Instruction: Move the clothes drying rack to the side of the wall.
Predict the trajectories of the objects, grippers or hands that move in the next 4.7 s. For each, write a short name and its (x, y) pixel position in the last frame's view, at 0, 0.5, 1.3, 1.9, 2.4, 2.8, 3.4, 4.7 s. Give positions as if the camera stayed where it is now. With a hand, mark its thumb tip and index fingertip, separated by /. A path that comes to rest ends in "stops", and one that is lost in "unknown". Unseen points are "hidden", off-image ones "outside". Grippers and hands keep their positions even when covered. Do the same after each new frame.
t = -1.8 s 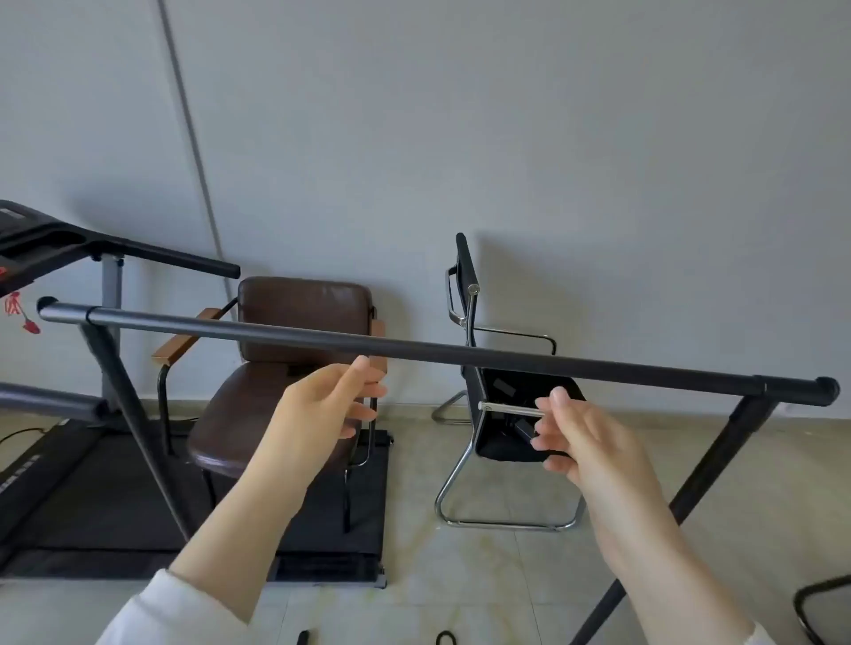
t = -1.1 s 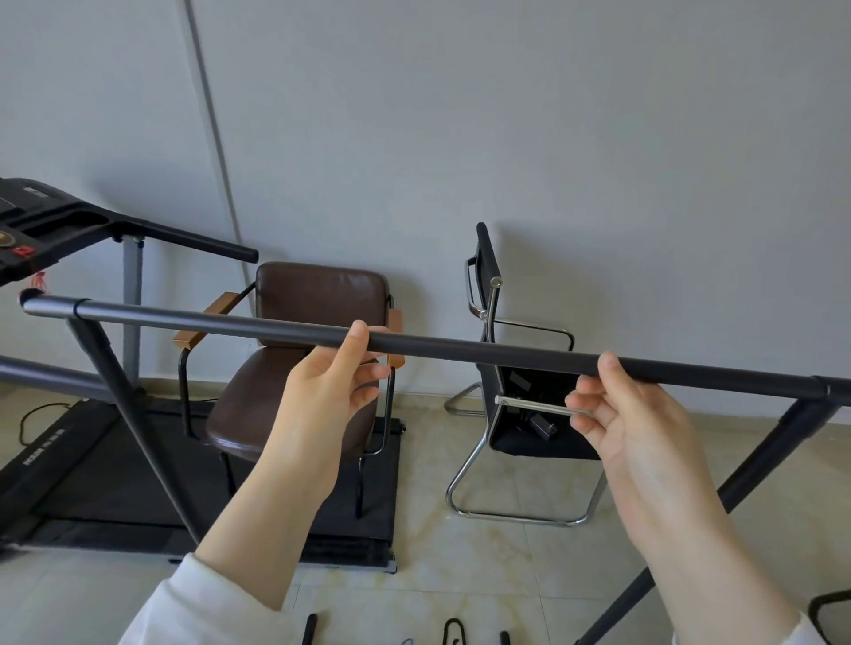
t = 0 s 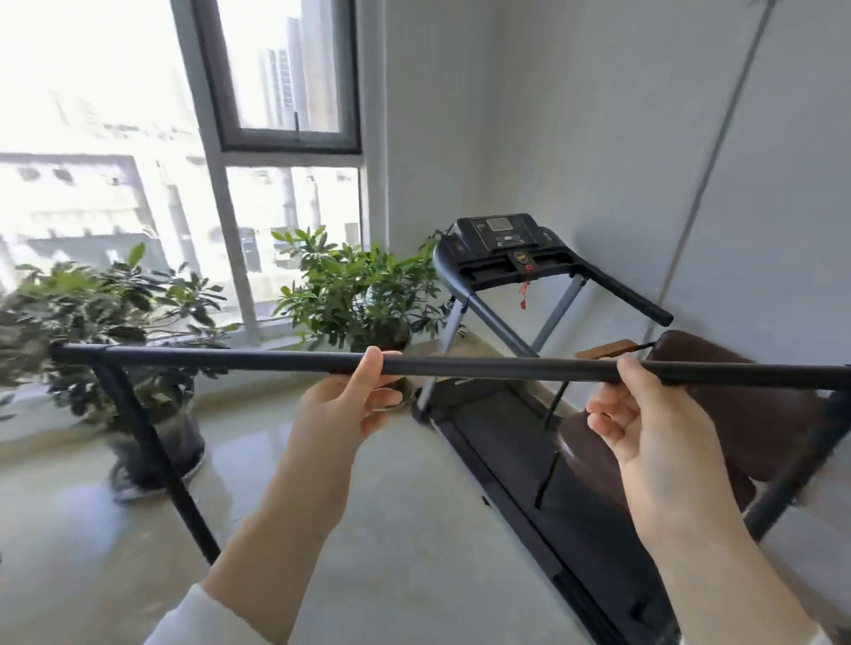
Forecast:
black metal clothes drying rack: (459, 367) outside hidden hidden hidden hidden hidden hidden
left hand: (377, 345)/(398, 367) outside unknown
right hand: (628, 351)/(611, 368) (54, 366)/(34, 400) unknown

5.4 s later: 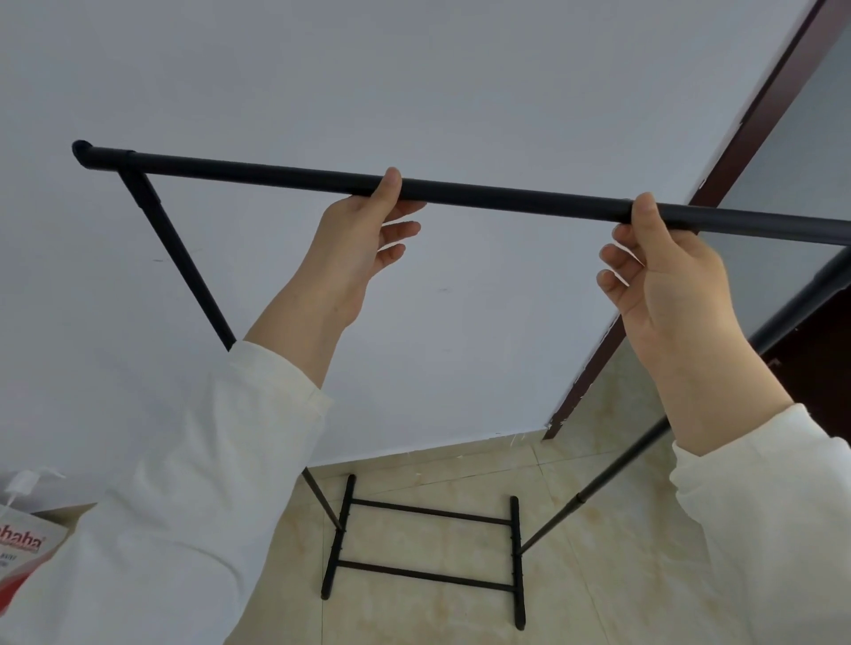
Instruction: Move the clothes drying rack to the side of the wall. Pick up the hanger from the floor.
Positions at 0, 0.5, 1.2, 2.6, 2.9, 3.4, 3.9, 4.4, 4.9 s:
black metal clothes drying rack: (465, 195) (454, 191) (573, 161) (533, 141) (516, 149) (562, 94) (562, 94) hidden hidden
left hand: (396, 166)/(420, 184) (486, 194)/(494, 195) (728, 195)/(702, 193) (665, 131)/(643, 133) (648, 137)/(631, 138) (673, 190)/(681, 187) outside unknown
right hand: (644, 194)/(628, 209) (685, 313)/(662, 321) (737, 341)/(743, 330) (678, 242)/(674, 235) (666, 242)/(662, 236) (724, 290)/(721, 284) outside unknown

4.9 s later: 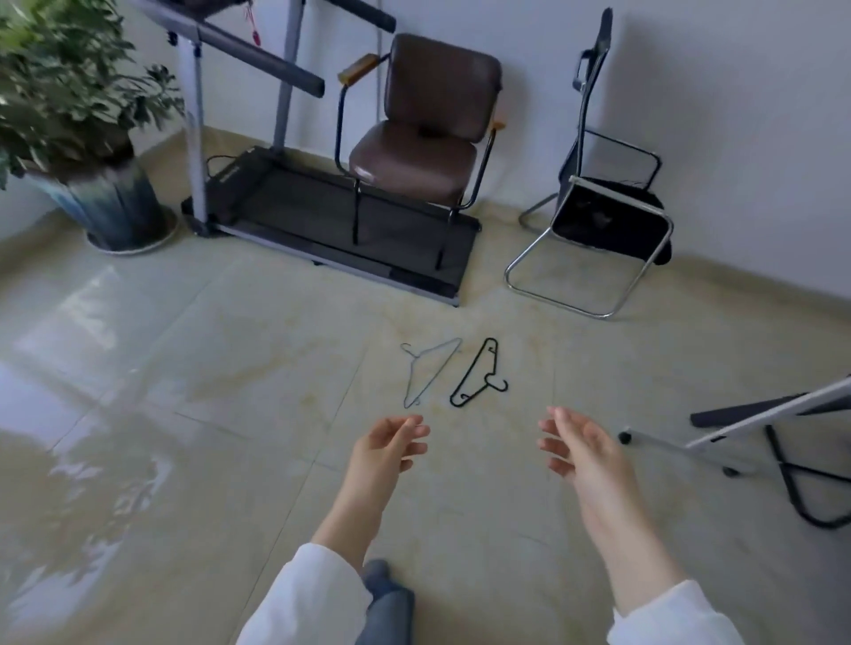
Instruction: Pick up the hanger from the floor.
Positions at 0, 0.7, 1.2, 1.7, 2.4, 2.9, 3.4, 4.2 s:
blue wire hanger: (428, 368) (428, 368) (428, 368) (428, 368) (435, 345) (445, 336) (458, 292) (452, 252)
black plastic hanger: (477, 375) (477, 375) (477, 375) (477, 375) (478, 346) (476, 331) (467, 269) (461, 208)
left hand: (414, 419)/(426, 420) (441, 266)/(447, 268) (457, 263)/(461, 266) (423, 332)/(418, 334) (422, 345)/(422, 346) (447, 337)/(447, 335) (464, 288)/(459, 285) (447, 236)/(451, 240)
right hand: (554, 412)/(547, 413) (538, 282)/(533, 284) (523, 285)/(522, 289) (487, 351)/(488, 361) (481, 367)/(480, 373) (478, 349)/(478, 351) (466, 290)/(465, 293) (452, 252)/(448, 254)

